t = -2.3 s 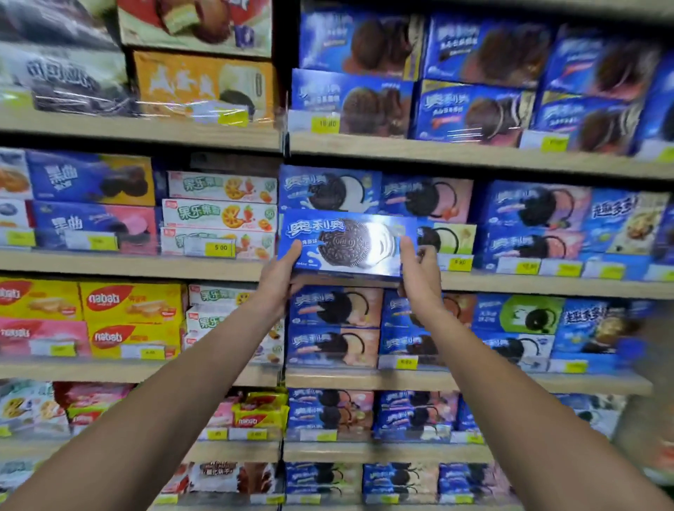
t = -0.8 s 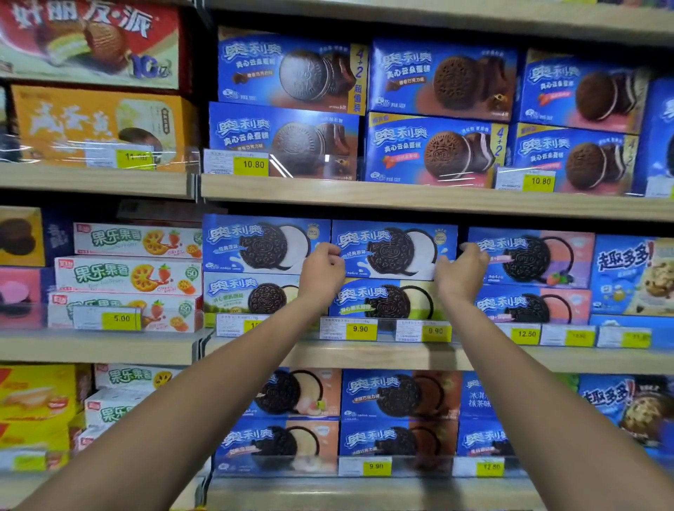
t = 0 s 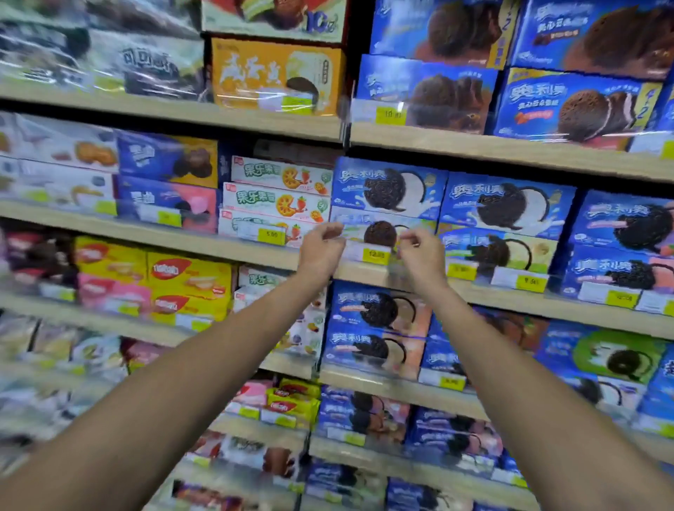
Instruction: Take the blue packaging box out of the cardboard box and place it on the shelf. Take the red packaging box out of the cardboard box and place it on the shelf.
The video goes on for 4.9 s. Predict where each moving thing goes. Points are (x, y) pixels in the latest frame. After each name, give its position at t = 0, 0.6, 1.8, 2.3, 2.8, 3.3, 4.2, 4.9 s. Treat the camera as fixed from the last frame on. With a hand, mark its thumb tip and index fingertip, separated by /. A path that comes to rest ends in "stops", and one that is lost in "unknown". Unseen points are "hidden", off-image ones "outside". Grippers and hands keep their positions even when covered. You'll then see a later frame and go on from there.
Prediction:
left hand: (340, 240)/(342, 229) outside outside outside outside outside outside outside
right hand: (403, 246)/(393, 241) (173, 486)/(171, 495) outside outside outside outside outside outside

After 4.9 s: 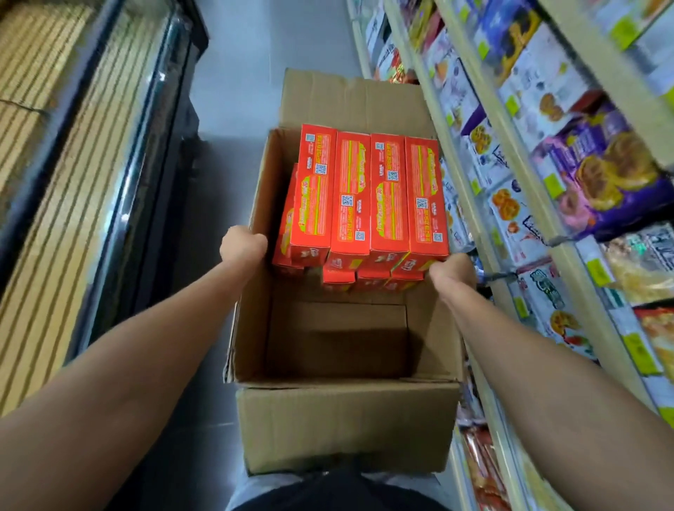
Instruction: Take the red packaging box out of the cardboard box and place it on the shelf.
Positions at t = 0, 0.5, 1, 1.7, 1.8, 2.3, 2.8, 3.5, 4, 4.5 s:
open cardboard box: (348, 279) (338, 161) (355, 100) (345, 104) (346, 113) (347, 148) (354, 157) (354, 148) stops
red Chocopai box: (314, 190) (309, 89) (330, 47) (323, 73) (323, 84) (329, 125) (336, 135) (337, 124) (336, 129) (339, 130)
red Chocopai box: (352, 195) (339, 97) (353, 52) (339, 75) (340, 85) (342, 125) (350, 135) stops
red Chocopai box: (389, 195) (369, 99) (376, 53) (356, 74) (356, 85) (356, 124) (362, 134) stops
left hand: (254, 242)/(258, 244) (265, 127)/(268, 132) (296, 73)/(297, 80) (300, 93)/(302, 94) (303, 104)/(305, 104) (313, 144)/(313, 147) (324, 154)/(322, 156) (335, 127)/(326, 128) (334, 121)/(330, 116) (334, 117)/(335, 116)
right hand: (436, 264)/(438, 266) (409, 149)/(409, 152) (410, 88)/(411, 93) (386, 100)/(386, 103) (384, 110)/(384, 112) (380, 144)/(380, 146) (385, 154)/(385, 154) (357, 141)/(357, 145) (339, 146)/(341, 158) (343, 148)/(339, 157)

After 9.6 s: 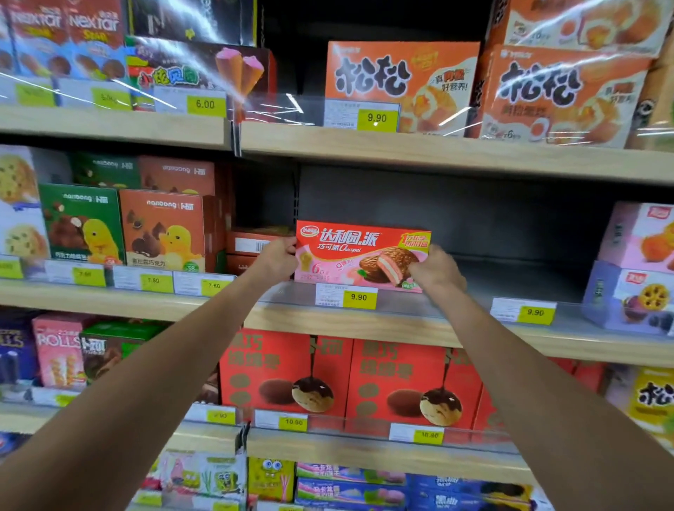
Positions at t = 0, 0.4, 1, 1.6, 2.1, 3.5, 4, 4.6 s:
red Chocopai box: outside outside outside outside outside outside outside (400, 485)
left hand: (293, 256)/(302, 251) (295, 259)/(296, 249) (319, 329)/(332, 313) outside outside outside outside (380, 445)/(379, 457)
right hand: (419, 265)/(423, 255) (409, 268)/(410, 259) (375, 320)/(367, 319) outside outside outside outside (457, 414)/(437, 414)

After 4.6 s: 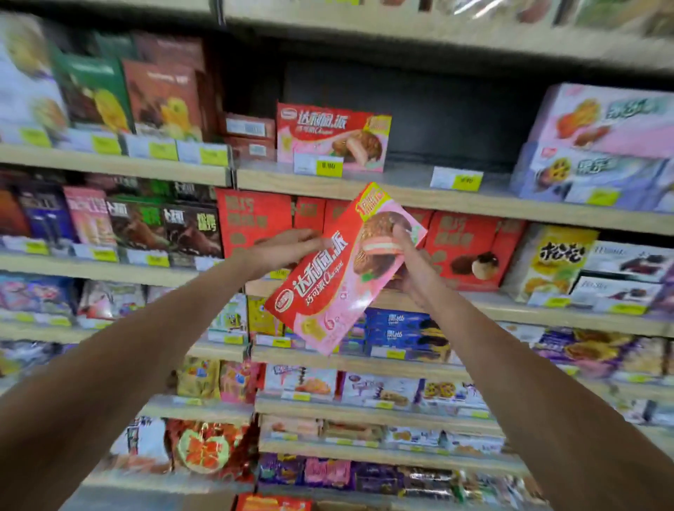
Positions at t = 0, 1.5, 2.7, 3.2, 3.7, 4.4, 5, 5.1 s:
red Chocopai box: (345, 268) (335, 117) (335, 142) (333, 135) (333, 145) stops
left hand: (332, 240)/(332, 251) (284, 118)/(282, 110) (271, 133)/(277, 132) (286, 153)/(284, 144) (279, 301)/(282, 300) outside outside outside
right hand: (387, 225)/(380, 241) (375, 132)/(384, 126) (382, 147)/(391, 142) (369, 157)/(375, 142) (309, 286)/(303, 289) outside outside outside

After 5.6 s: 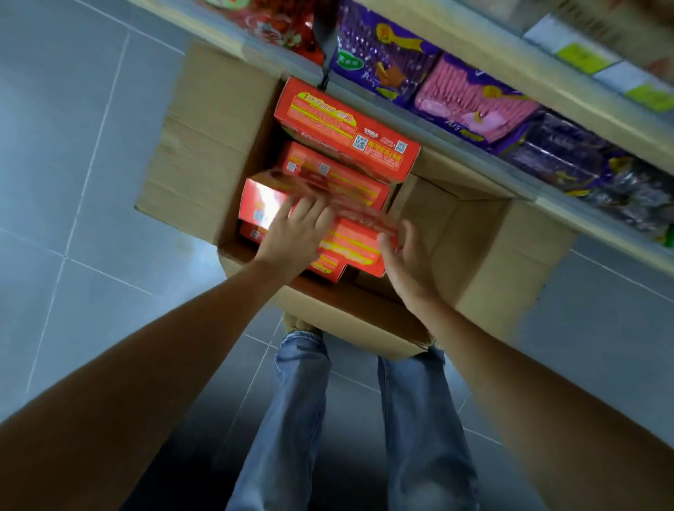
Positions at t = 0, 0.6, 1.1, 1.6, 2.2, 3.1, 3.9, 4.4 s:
red Chocopai box: (319, 223) (325, 312) hidden hidden hidden hidden hidden hidden
left hand: (316, 261)/(323, 214) (315, 364)/(331, 283) unknown
right hand: (376, 231)/(393, 220) (437, 302)/(434, 315) unknown

